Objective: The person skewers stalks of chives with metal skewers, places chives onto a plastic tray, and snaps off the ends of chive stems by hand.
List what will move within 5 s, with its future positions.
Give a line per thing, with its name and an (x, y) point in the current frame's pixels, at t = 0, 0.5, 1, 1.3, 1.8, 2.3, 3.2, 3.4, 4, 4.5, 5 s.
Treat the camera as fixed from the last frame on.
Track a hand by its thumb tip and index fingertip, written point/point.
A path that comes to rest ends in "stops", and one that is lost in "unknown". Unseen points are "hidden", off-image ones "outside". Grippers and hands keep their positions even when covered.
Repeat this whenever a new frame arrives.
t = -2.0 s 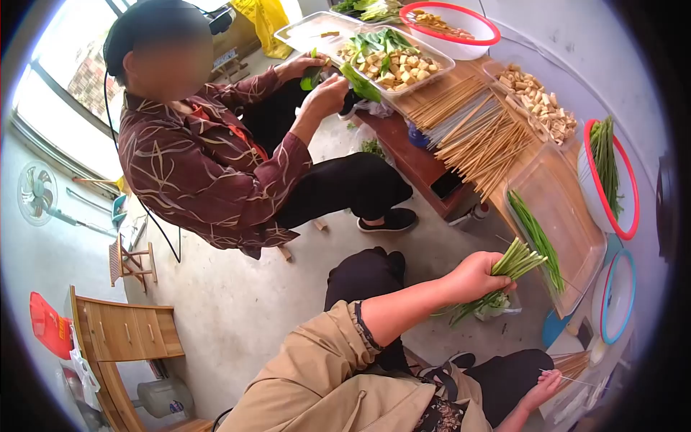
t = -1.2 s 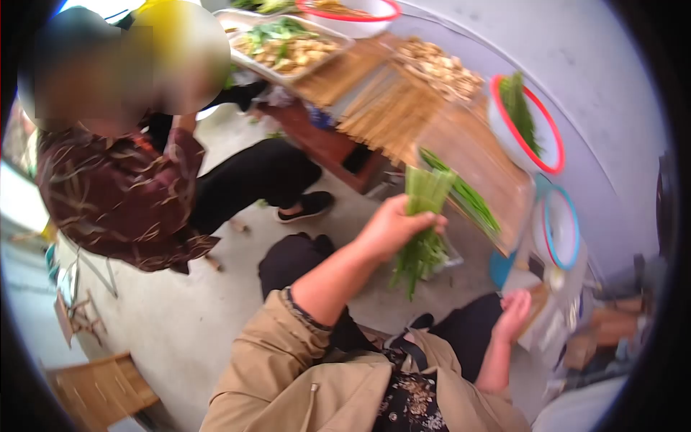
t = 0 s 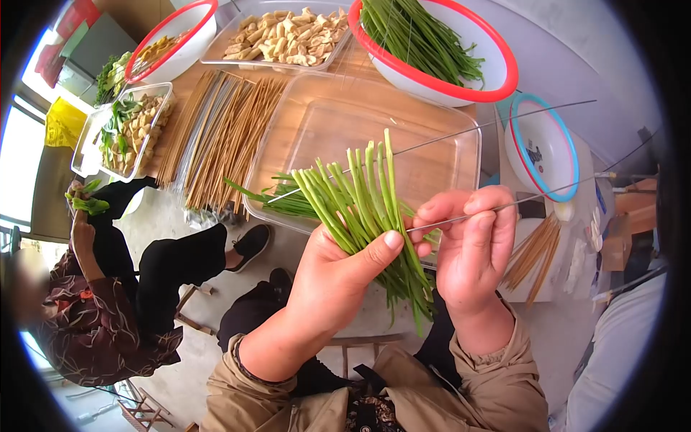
bunch of green chives: (378, 225) (374, 223) (370, 221) (367, 219) (366, 218) (364, 220) (362, 221) (363, 221) (362, 219) (358, 217) (364, 217)
thin metal skewer: (512, 203) (496, 202) (490, 201) (486, 201) (484, 200) (480, 206) (475, 205) (475, 197) (473, 194) (470, 193) (472, 184)
thin metal skewer: (430, 143) (420, 144) (412, 145) (405, 146) (402, 145) (397, 151) (392, 153) (392, 153) (382, 148) (377, 146) (375, 143)

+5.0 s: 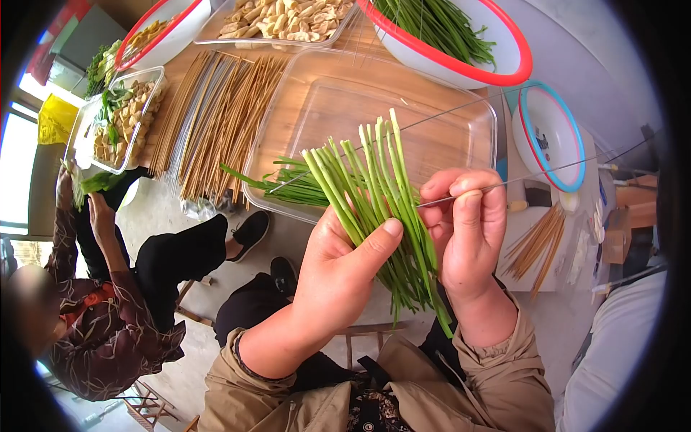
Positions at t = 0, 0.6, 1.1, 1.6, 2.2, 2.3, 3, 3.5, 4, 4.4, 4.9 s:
thin metal skewer: (512, 181) (510, 179) (510, 174) (514, 177) (510, 175) (510, 175) (512, 172) (510, 176) (500, 164) (508, 160) (508, 159)
thin metal skewer: (404, 129) (402, 131) (403, 128) (405, 130) (400, 134) (400, 134) (399, 131) (396, 134) (388, 135) (395, 127) (390, 131)
left hand: (397, 220)/(412, 197) (401, 224)/(418, 199) (401, 224)/(415, 195) (395, 220)/(410, 193) (395, 221)/(413, 196) (396, 221)/(413, 196) (389, 220)/(405, 193) (392, 222)/(409, 199) (390, 221)/(409, 196) (390, 218)/(397, 189) (392, 223)/(404, 194)

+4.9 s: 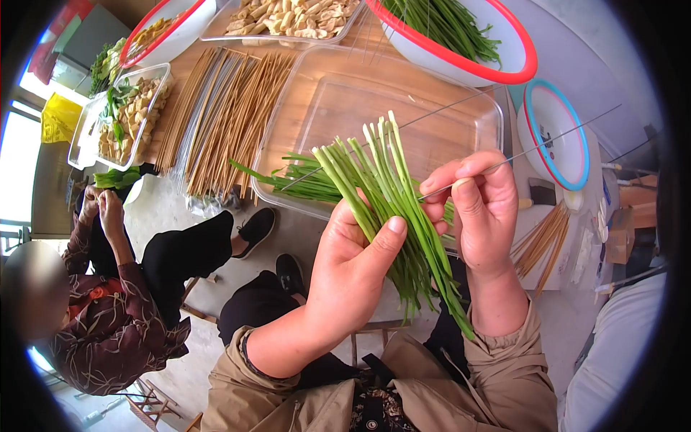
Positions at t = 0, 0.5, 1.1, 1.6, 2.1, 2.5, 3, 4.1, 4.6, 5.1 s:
bunch of green chives: (399, 214) (390, 216) (397, 213) (393, 211) (396, 210) (402, 206) (391, 207) (388, 211) (381, 230) (374, 247)
thin metal skewer: (516, 156) (505, 159) (510, 158) (505, 156) (507, 155) (513, 152) (507, 161) (502, 166) (501, 167) hidden
left hand: (404, 217)/(415, 189) (396, 219)/(409, 191) (384, 218)/(401, 187) (387, 217)/(399, 188) (391, 219)/(400, 191) (388, 220)/(385, 188) (381, 218)/(380, 190) (385, 226)/(387, 200) unknown
right hand: (467, 182)/(463, 175) (455, 184)/(452, 179) (462, 178)/(459, 172) (460, 178)/(457, 172) (464, 176)/(460, 171) (469, 171)/(466, 167) (462, 180)/(460, 172) (459, 185)/(457, 177) (454, 190)/(454, 183) (446, 187)/(449, 179)

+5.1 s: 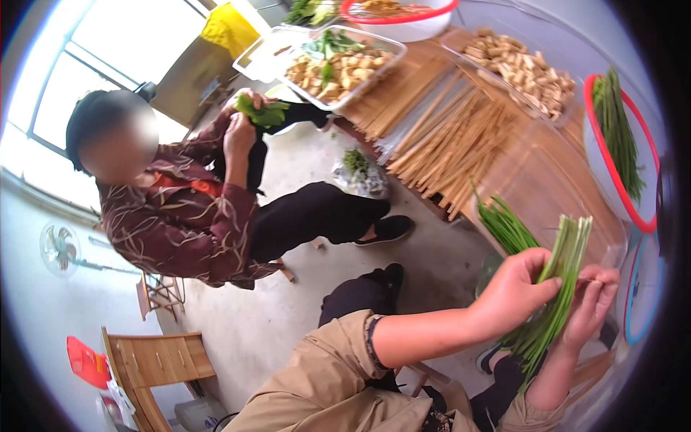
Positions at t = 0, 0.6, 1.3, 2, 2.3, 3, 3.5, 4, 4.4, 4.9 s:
bunch of green chives: (551, 300) (530, 287) (552, 269) (551, 270) (551, 272) (547, 266) (543, 258) (555, 268) stops
thin metal skewer: hidden hidden (616, 272) (616, 269) (616, 268) (614, 271) (595, 253) (599, 284) stops
thin metal skewer: hidden hidden (584, 216) (583, 216) (581, 217) (575, 217) (563, 204) (585, 226) stops
left hand: (559, 282)/(565, 271) (541, 266)/(546, 256) (548, 268)/(558, 258) (543, 268)/(554, 256) (542, 270)/(552, 255) (548, 277)/(554, 255) (543, 262)/(545, 242) (550, 270)/(553, 256) (547, 268)/(550, 258) (547, 268)/(549, 259)
right hand: (597, 283)/(597, 279) (583, 265)/(583, 261) (592, 269)/(591, 265) (592, 267)/(590, 264) (591, 268)/(589, 265) (587, 272)/(586, 266) (570, 283)/(572, 284) (579, 284)/(584, 277) (573, 282)/(582, 279) (572, 281)/(579, 278)

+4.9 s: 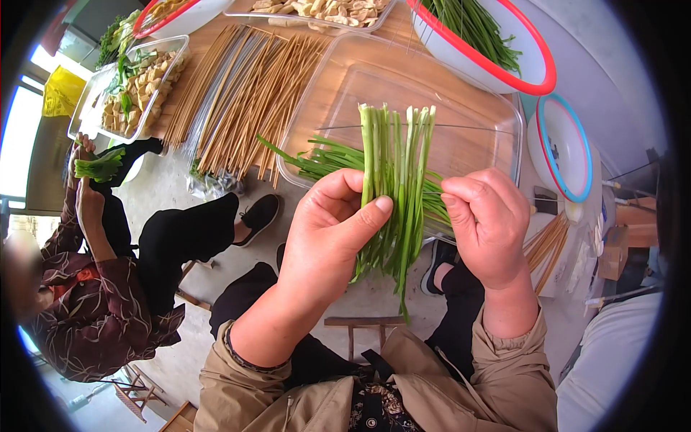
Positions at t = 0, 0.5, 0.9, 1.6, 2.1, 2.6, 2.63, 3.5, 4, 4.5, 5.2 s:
left hand: (388, 199)/(386, 186) (392, 198)/(390, 186) (394, 201)/(390, 189) (397, 205)/(390, 194) (402, 206)/(396, 195) (400, 205)/(397, 196) (400, 206)/(397, 196) (399, 205)/(396, 195) (400, 208)/(395, 194) (401, 208)/(396, 194) (405, 209)/(400, 200)

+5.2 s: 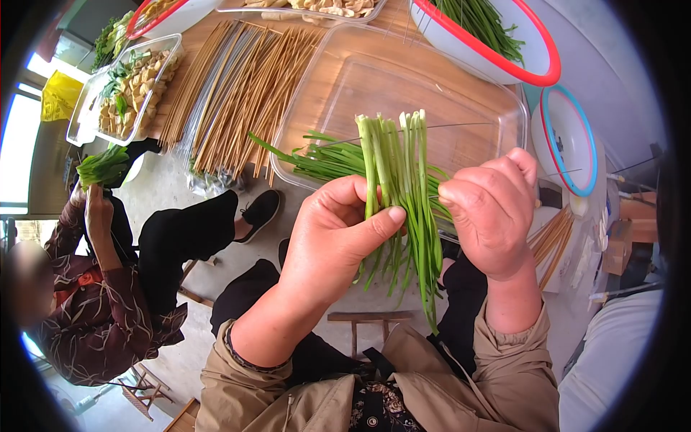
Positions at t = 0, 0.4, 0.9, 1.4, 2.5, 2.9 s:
bunch of green chives: (403, 202) (403, 197) (404, 196) (405, 201) (413, 193) (414, 191)
thin metal skewer: (421, 127) (424, 121) (425, 119) (425, 124) (440, 117) (444, 118)
left hand: (403, 210)/(396, 201) (388, 203)/(386, 186) (396, 206)/(390, 193) (395, 208)/(389, 204) (387, 208)/(390, 191) (384, 202)/(391, 187)

